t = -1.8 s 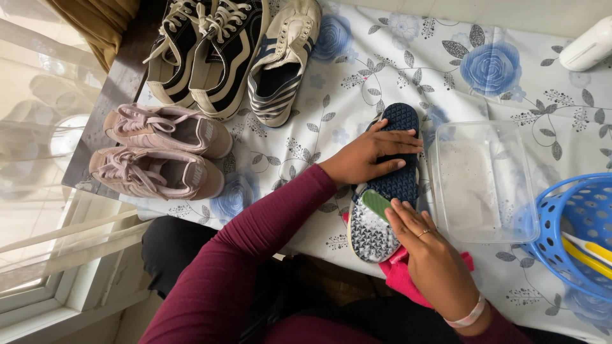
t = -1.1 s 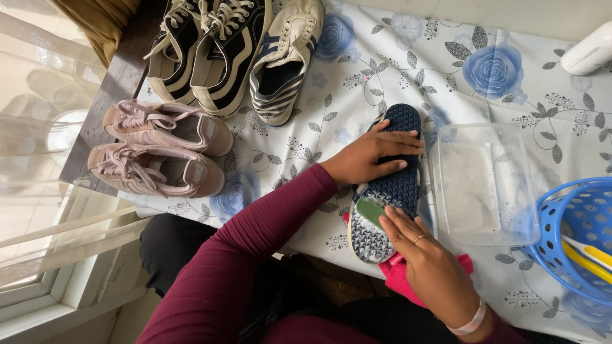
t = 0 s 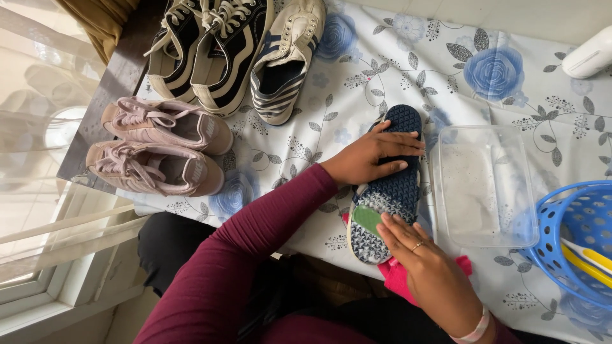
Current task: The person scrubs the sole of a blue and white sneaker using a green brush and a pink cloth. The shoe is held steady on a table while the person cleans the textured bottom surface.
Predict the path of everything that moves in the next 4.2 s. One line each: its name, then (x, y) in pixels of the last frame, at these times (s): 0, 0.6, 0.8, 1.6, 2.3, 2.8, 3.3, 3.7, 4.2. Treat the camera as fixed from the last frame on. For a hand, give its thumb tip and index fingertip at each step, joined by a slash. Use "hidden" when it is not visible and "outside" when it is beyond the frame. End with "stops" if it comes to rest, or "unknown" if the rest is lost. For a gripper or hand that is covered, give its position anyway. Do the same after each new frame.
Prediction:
green scrub brush: (370, 220) (379, 206) (371, 216) (385, 203) (372, 216) (372, 217) (377, 214) stops
right hand: (418, 255)/(378, 226) (414, 240)/(387, 209) (412, 250)/(378, 220) (420, 244)/(392, 209) (408, 250)/(378, 219) (414, 255)/(379, 223) (419, 249)/(385, 217) stops

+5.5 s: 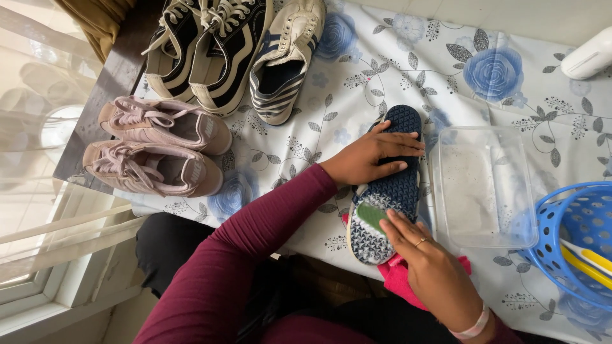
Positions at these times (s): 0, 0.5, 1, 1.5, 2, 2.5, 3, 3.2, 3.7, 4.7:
green scrub brush: (374, 218) (376, 213) (378, 205) (376, 203) (386, 211) (387, 208) (388, 208) (379, 231) (399, 224) (403, 220)
right hand: (417, 254)/(382, 220) (415, 242)/(384, 215) (415, 239)/(387, 208) (415, 240)/(384, 207) (430, 251)/(401, 209) (427, 250)/(398, 214) (423, 253)/(396, 215) (421, 279)/(389, 236) (438, 277)/(408, 229) (441, 277)/(412, 225)

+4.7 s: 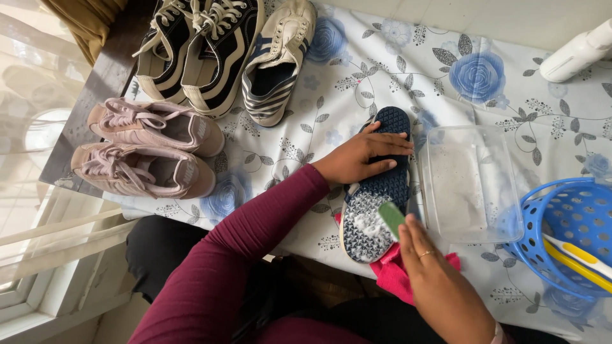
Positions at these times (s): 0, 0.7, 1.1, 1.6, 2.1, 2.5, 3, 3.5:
green scrub brush: (393, 219) (380, 219) (375, 225) (379, 213) (366, 229) (371, 250) (374, 249) (373, 243)
right hand: (431, 274)/(402, 224) (413, 264)/(389, 224) (419, 260)/(385, 224) (420, 254)/(389, 215) (411, 263)/(373, 234) (428, 284)/(379, 252) (422, 298)/(383, 257) (419, 289)/(384, 249)

